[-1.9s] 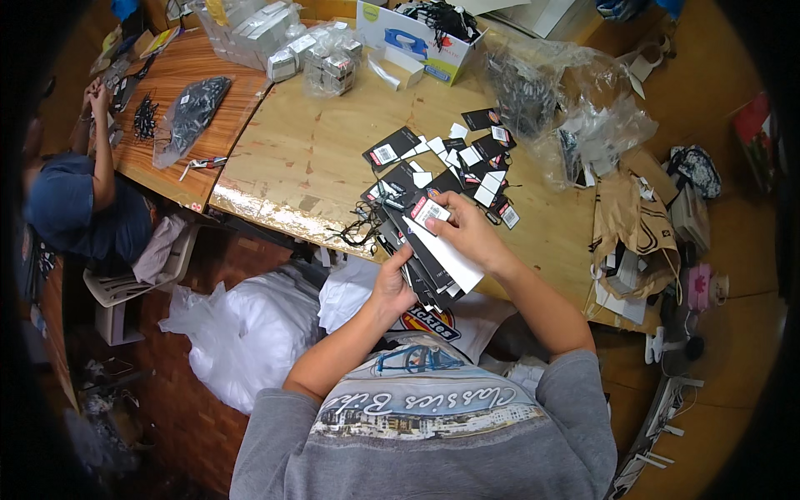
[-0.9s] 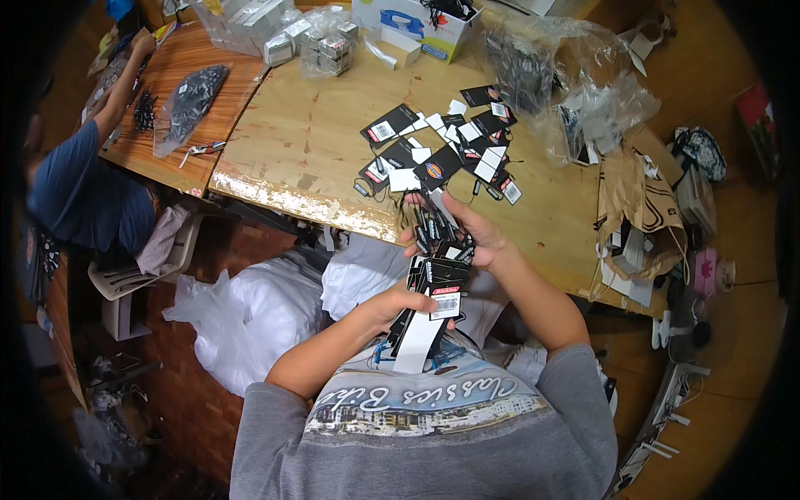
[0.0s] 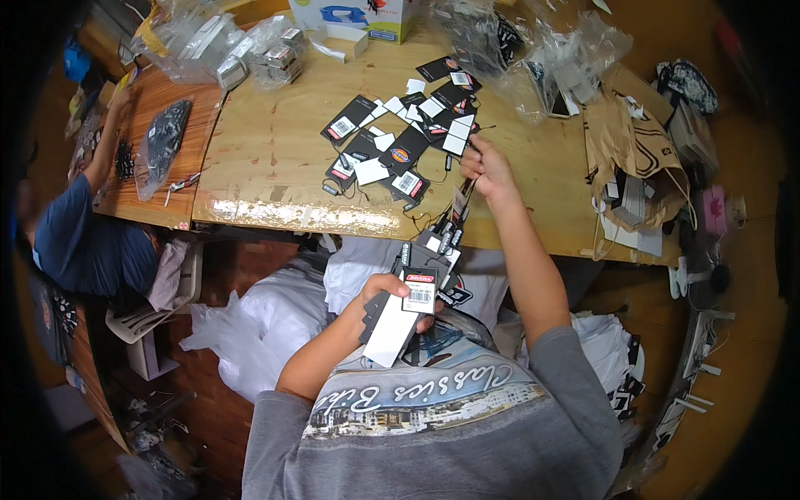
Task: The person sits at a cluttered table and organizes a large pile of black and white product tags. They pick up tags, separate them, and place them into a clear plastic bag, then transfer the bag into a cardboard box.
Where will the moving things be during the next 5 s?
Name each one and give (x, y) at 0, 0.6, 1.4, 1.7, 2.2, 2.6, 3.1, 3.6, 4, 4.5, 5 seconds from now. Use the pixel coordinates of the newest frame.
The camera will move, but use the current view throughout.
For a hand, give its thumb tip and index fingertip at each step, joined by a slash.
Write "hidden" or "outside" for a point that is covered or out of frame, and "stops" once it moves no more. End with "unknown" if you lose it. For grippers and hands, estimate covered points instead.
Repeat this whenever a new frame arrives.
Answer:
small bunch of black and white tags: (410, 294) (404, 286) (412, 302) (410, 306) (409, 322) (406, 334) (386, 325) (403, 311) (434, 277) (444, 228) (515, 185)
left hand: (396, 291)/(438, 285) (389, 279)/(435, 272) (408, 302)/(446, 299) (402, 308)/(436, 310) (407, 336)/(429, 332) (410, 346)/(429, 341) (392, 337)/(409, 330) (383, 344)/(407, 314) (398, 316)/(419, 261) (418, 259)/(422, 190) (506, 186)/(492, 96)
right hand: (473, 136)/(472, 140) (447, 288)/(451, 265) (489, 225)/(477, 221) (464, 256)/(452, 247) (483, 268)/(483, 267) (474, 339)/(426, 285) (477, 340)/(426, 306) (485, 296)/(455, 279) (519, 251)/(512, 244) (527, 169)/(522, 158) (535, 144)/(537, 138)

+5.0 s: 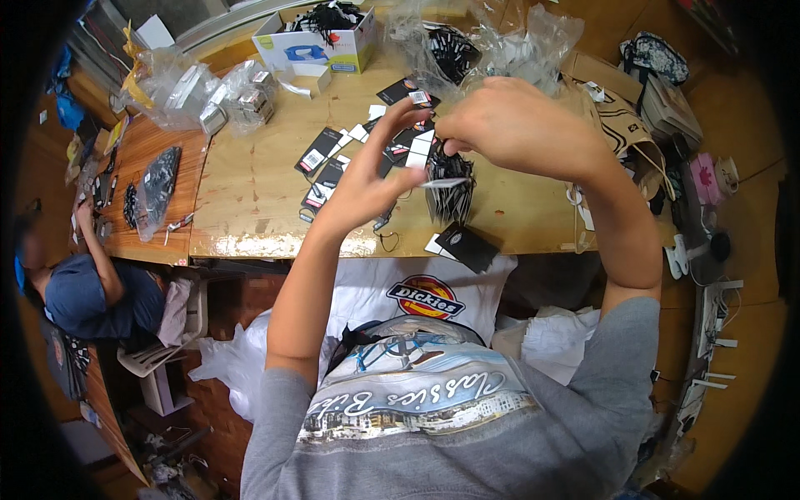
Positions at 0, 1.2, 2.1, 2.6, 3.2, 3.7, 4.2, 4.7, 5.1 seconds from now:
small bunch of black and white tags: (449, 187) (493, 280) (393, 310) (389, 301) (417, 276) (314, 280) (365, 280) (277, 287) (290, 287)
black tag with barcode label: (375, 204) (375, 204) (375, 204) (375, 204) (375, 204) (375, 205) (334, 219) (312, 269) hidden
black tag with Dickies logo: (369, 173) (369, 173) (369, 173) (369, 173) (369, 173) (369, 173) (369, 173) (369, 173) (347, 184)
left hand: (441, 190)/(420, 109) (494, 241)/(492, 251) (340, 299)/(348, 329) (382, 266)/(399, 271) (439, 283)/(450, 283) (316, 268)/(335, 281) (365, 246)/(385, 259) (273, 292)/(294, 307) (242, 247)/(263, 259)
right hand: (461, 144)/(464, 139) (502, 232)/(496, 218) (427, 270)/(431, 266) (434, 288)/(432, 287) (440, 251)/(444, 245) (390, 240)/(398, 233) (378, 250)/(374, 241) (341, 217)/(336, 216) (313, 186)/(313, 185)

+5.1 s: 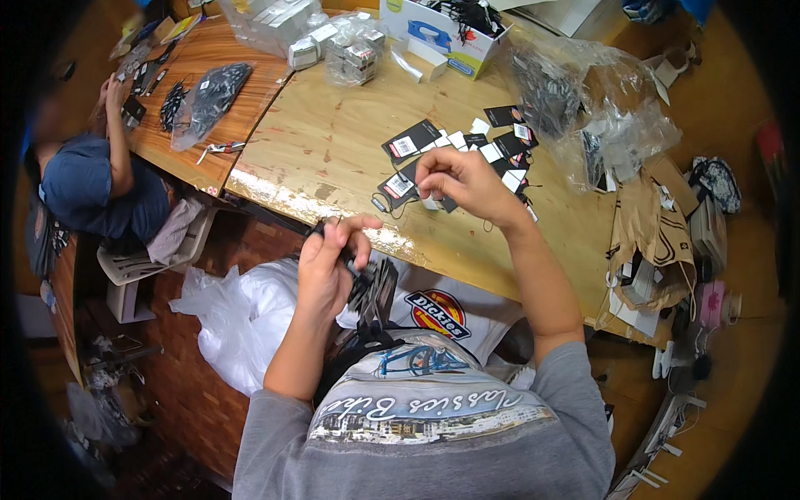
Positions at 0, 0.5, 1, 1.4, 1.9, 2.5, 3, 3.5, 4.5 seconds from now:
small bunch of black and white tags: (369, 285) (402, 233) (372, 227) (354, 266) (368, 256) (373, 263) (378, 245) (454, 279) (479, 271)
black tag with Dickies logo: (448, 194) (437, 180) (430, 228) hidden hidden hidden hidden hidden hidden
black tag with barcode and white strip: (401, 184) (401, 184) (401, 184) (401, 184) (407, 187) (398, 219) hidden hidden hidden
black tag with barcode and white strip: (410, 141) (410, 141) (410, 141) (410, 141) (410, 141) (414, 139) (415, 201) (476, 244) hidden
left hand: (328, 222)/(345, 242) (390, 148)/(405, 162) (331, 144)/(336, 167) (312, 202)/(312, 214) (340, 189)/(356, 211) (346, 206)/(358, 230) (375, 180)/(374, 199) (432, 192)/(440, 217) (480, 200)/(484, 225)
right hand: (423, 185)/(422, 183) (396, 112)/(394, 104) (421, 211)/(409, 197) (432, 200)/(429, 192) (414, 230)/(417, 222) (379, 166)/(383, 165) (447, 174)/(444, 168) (460, 157)/(458, 155) (501, 147)/(501, 136)

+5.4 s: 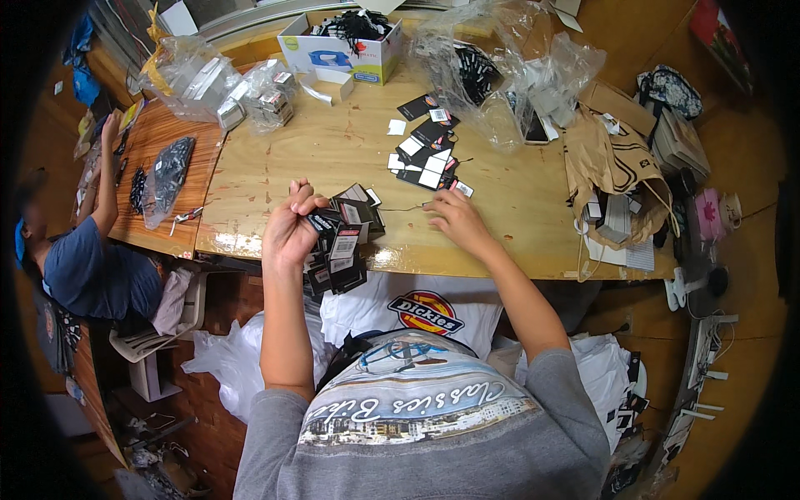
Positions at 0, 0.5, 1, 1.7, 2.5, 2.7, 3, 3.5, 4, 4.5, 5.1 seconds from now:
small bunch of black and white tags: (340, 244) (353, 245) (385, 260) (360, 217) (367, 166) (361, 175) (331, 184) (340, 187) (353, 194) (351, 200) (379, 180)
black tag with red-striped barcode label: (458, 187) (426, 198) (398, 266) hidden hidden hidden hidden hidden hidden hidden hidden
black tag with white sticker strip: (432, 171) (432, 171) (432, 171) (435, 172) (411, 162) (404, 182) hidden hidden hidden hidden hidden
black tag with barcode and white strip: (418, 172) (418, 172) (418, 172) (418, 172) (418, 172) (418, 172) (418, 150) (440, 177) (440, 172) (475, 171) (429, 227)
left hand: (292, 180)/(299, 178) (311, 175)/(321, 175) (353, 172)/(373, 181) (334, 112)/(346, 139) (350, 74)/(374, 86) (321, 84)/(335, 104) (288, 88)/(302, 106) (302, 88)/(316, 107) (320, 92)/(333, 112) (319, 97)/(334, 116) (357, 89)/(373, 106)
right hand: (430, 223)/(430, 212) (408, 170)/(410, 171) (372, 192)/(379, 183) (470, 161)/(468, 159) (391, 76)/(383, 71) (386, 66)/(384, 69) (456, 139)/(451, 136) (497, 206)/(489, 197) (469, 174)/(473, 174) (513, 192)/(512, 187) (399, 123)/(390, 113)

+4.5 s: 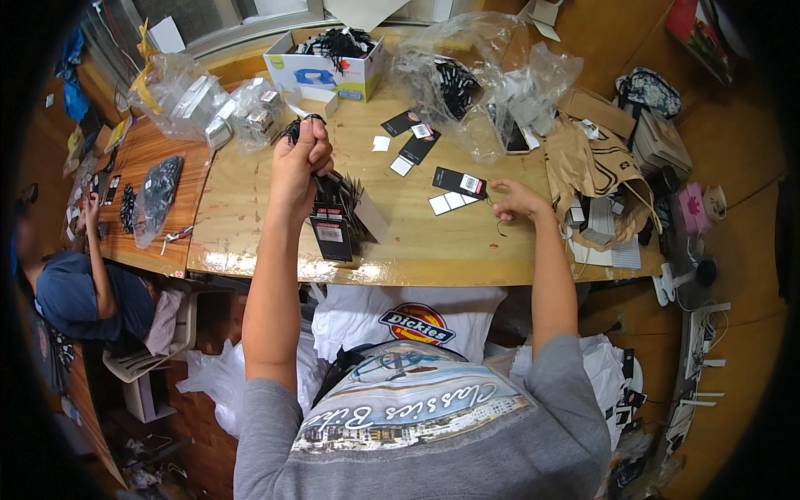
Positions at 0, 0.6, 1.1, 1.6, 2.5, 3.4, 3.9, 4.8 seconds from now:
small bunch of black and white tags: (340, 216) (366, 197) (353, 196) (337, 191) (346, 195) (352, 196) (343, 202) (372, 213)
black tag with barcode and white strip: (459, 184) (416, 240) (361, 213) hidden hidden hidden hidden hidden
black tag with barcode and white strip: (415, 149) (415, 149) (415, 149) (411, 173) (387, 163) hidden hidden hidden
left hand: (307, 117)/(321, 136) (342, 109)/(358, 125) (335, 113)/(344, 134) (301, 107)/(314, 127) (320, 103)/(335, 121) (347, 112)/(354, 124) (345, 95)/(352, 110) (339, 137)/(363, 162)
right hand: (496, 201)/(495, 197) (383, 141)/(375, 132) (347, 74)/(344, 75) (436, 176)/(425, 163) (394, 124)/(397, 119) (361, 144)/(353, 133) (349, 132)/(344, 139) (360, 132)/(363, 152)

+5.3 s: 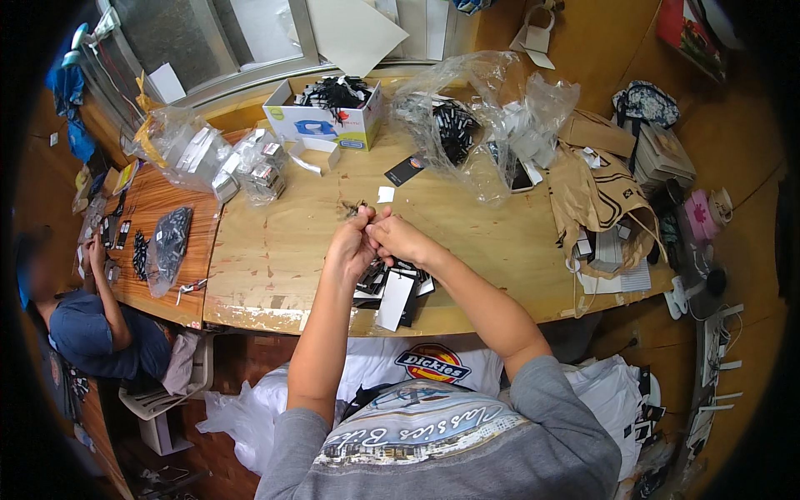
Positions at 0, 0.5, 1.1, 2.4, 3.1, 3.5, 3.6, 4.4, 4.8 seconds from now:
small bunch of black and white tags: (391, 285) (379, 248) (359, 252) (431, 252) (380, 226) (365, 233) (382, 242) (365, 288) (346, 264)
large bundle of black stringed tags: (444, 131) (450, 131) (459, 122) (510, 101) (518, 119) (478, 171) (515, 146) (433, 267) (427, 263)
large clear plastic bag: (462, 121) (462, 121) (463, 110) (523, 120) (541, 146) (516, 145) stops
left hand: (362, 207)/(374, 214) (347, 196)/(361, 212) (309, 204)/(326, 220) (456, 154)/(454, 169) (369, 129)/(380, 145) (424, 178)/(430, 176) (434, 185)/(439, 183) (379, 188)/(385, 198) (388, 191)/(400, 203)
right hand: (366, 226)/(375, 246) (466, 134)/(461, 124) (472, 96)/(466, 84) outside (549, 3)/(538, 1) (548, 25)/(535, 17) outside (436, 198)/(421, 197) (420, 184)/(409, 172)

